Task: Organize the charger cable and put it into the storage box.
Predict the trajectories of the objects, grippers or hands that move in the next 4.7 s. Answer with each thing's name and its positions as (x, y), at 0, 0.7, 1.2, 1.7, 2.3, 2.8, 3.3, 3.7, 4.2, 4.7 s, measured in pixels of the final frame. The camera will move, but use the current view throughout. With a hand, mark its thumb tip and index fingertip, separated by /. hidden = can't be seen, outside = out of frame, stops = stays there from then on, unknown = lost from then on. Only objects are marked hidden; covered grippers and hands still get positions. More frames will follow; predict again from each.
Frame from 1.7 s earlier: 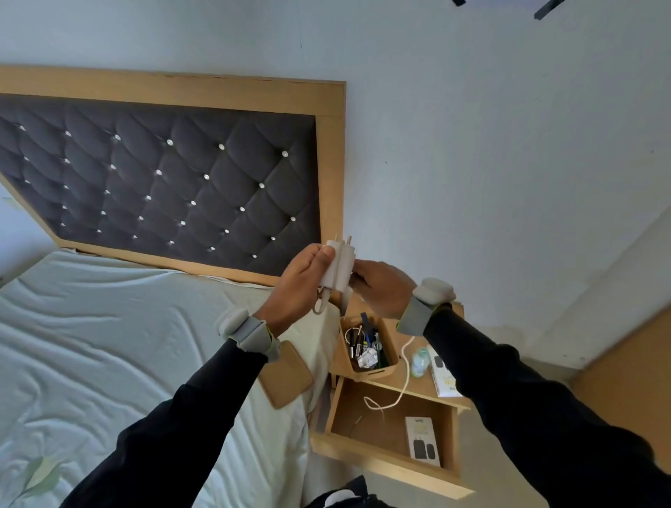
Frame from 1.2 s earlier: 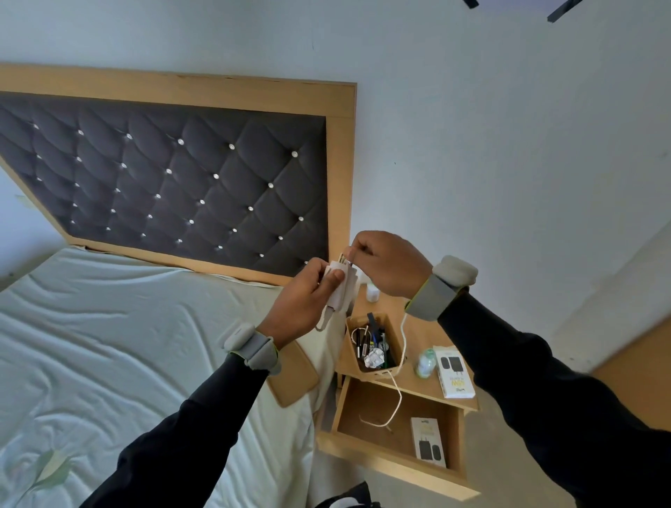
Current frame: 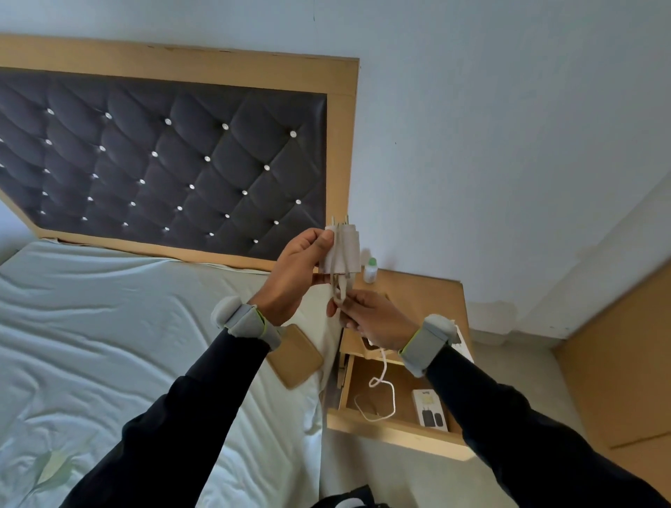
white charger with cable: (342, 250) (349, 280) (350, 254) (340, 249) (344, 259) (342, 270) (344, 249) (361, 253) (410, 277) (440, 301)
left hand: (327, 232)/(341, 240) (346, 262)/(348, 265) (337, 238)/(342, 247) (321, 233)/(334, 241) (330, 237)/(342, 246) (336, 250)/(336, 260) (331, 228)/(340, 239) (343, 227)/(354, 245) (401, 250)/(410, 270) (436, 278)/(437, 291)
right hand: (338, 295)/(332, 315) (367, 232)/(376, 253) (351, 270)/(345, 295) (334, 299)/(325, 326) (352, 271)/(353, 288) (360, 229)/(360, 249) (360, 260)/(353, 279) (364, 286)/(357, 312) (411, 297)/(418, 314) (441, 251)/(466, 276)

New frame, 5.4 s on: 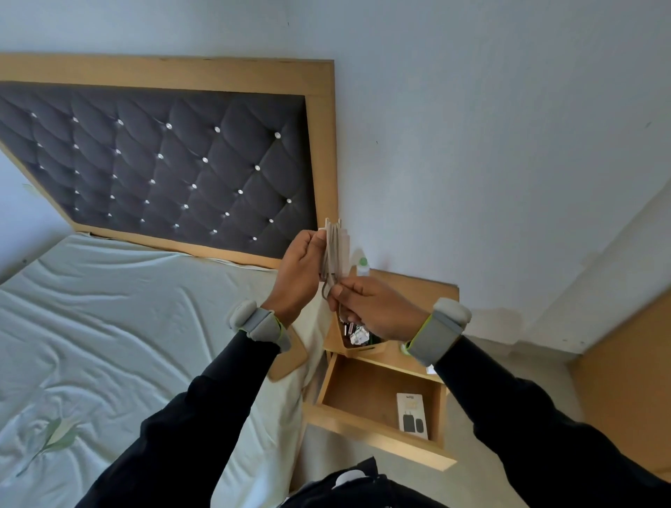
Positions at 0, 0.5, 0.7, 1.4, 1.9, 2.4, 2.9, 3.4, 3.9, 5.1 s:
white charger with cable: (335, 252) (308, 245) (295, 248) (287, 259) (294, 276) (272, 247) (283, 257) (302, 277) (316, 279) (354, 317)
left hand: (321, 228)/(328, 246) (287, 223)/(306, 237) (276, 226)/(294, 240) (265, 234)/(287, 247) (285, 255)/(293, 268) (254, 228)/(271, 245) (263, 231)/(284, 247) (294, 251)/(301, 269) (309, 255)/(311, 268) (352, 295)/(353, 309)
right hand: (335, 285)/(334, 309) (295, 295)/(290, 327) (287, 299)/(285, 331) (304, 286)/(302, 303) (309, 224)/(311, 251) (272, 274)/(267, 293) (299, 286)/(297, 302) (314, 236)/(325, 261) (332, 245)/(331, 252) (364, 306)/(358, 308)

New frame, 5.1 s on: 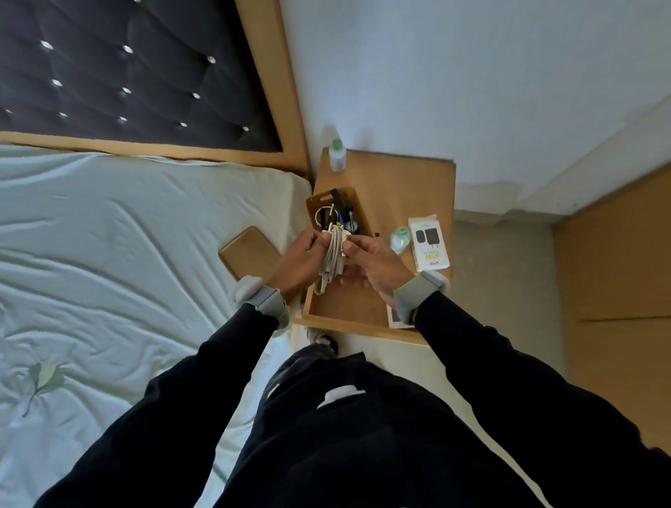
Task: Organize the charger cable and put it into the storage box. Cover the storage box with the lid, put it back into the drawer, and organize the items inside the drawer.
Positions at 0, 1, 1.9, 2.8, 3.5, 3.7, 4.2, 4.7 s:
white charger with cable: (332, 255) (331, 223) (329, 220) (329, 220) hidden hidden hidden hidden
brown storage basket: (339, 218) (339, 218) (339, 218) (339, 218) (339, 218) (339, 218) (337, 230) (336, 236)
brown rectangular lid: (252, 258) (252, 258) (252, 258) (259, 249) (325, 214) (336, 215) (336, 217) (336, 224)
left hand: (327, 228)/(330, 244) (329, 228)/(330, 227) (298, 240)/(296, 241) (277, 259)/(280, 255) (339, 254)/(332, 247) (317, 232)/(307, 229) (316, 230)/(313, 241) (316, 235)/(312, 244)
right hand: (344, 242)/(337, 241) (340, 218)/(336, 218) (342, 238)/(336, 232) (331, 241)/(329, 238) (347, 221)/(342, 215) (360, 217)/(361, 208) (363, 227)/(369, 210) (366, 233)/(368, 231)

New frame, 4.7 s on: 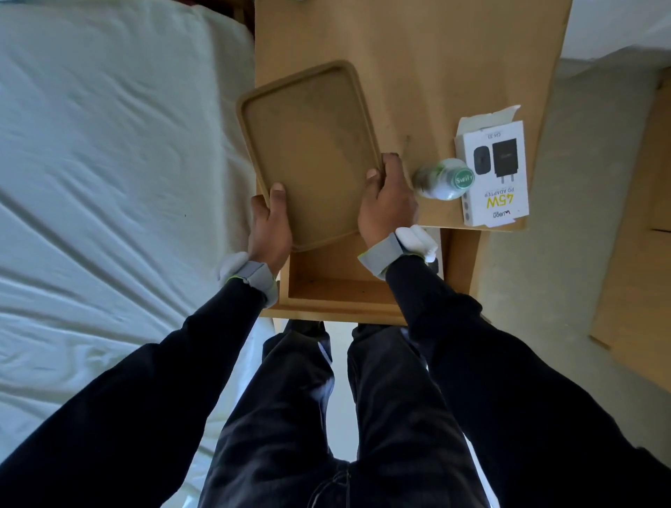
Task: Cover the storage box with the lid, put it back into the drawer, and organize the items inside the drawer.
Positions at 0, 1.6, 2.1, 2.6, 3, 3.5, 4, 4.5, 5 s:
brown storage basket: (315, 159) (344, 254) (339, 250) hidden hidden hidden hidden hidden hidden
brown rectangular lid: (312, 156) (342, 254) (339, 249) (345, 250) stops
white 45W adapter box with open flap: (494, 173) (494, 173) (494, 173) (494, 173) (494, 173) (489, 163) (444, 281) (434, 252) (437, 255)
closed white adapter box: (413, 257) (413, 257) (431, 254) (441, 250) (460, 256) (470, 264) (470, 264) hidden hidden
left hand: (274, 182)/(271, 188) (315, 274)/(320, 252) unknown
right hand: (378, 169)/(379, 160) (378, 251)/(380, 248) (384, 250)/(385, 234) (404, 270)/(412, 247) (455, 259)/(449, 248) (510, 202)/(529, 184) (463, 311)/(476, 305) (443, 288)/(449, 271) (459, 280)/(451, 265)

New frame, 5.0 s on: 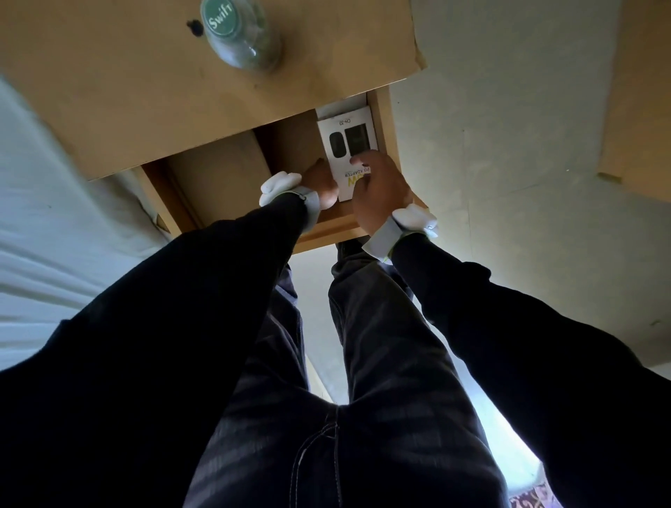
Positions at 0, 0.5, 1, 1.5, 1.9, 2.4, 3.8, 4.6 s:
clear bottle with green Swift cap: (239, 31) (239, 31) outside outside (97, 75) (271, 211) (228, 208) (228, 208)
white bottle with green cap: hidden hidden outside outside outside (226, 193) (193, 195) (193, 195)
wooden drawer: (281, 178) (281, 178) (281, 178) (281, 178) (281, 178) (281, 178) (274, 186) (263, 172)
left hand: (331, 179)/(326, 166) (251, 139)/(263, 138) outside outside (104, 25)/outside (272, 209)/(259, 166) (291, 236)/(275, 182) (266, 207)/(254, 210)
right hand: (367, 174)/(355, 158) (247, 111)/(295, 32) outside outside (159, 115)/(177, 46) (298, 229)/(293, 185) (331, 239)/(343, 217) (320, 201)/(330, 189)

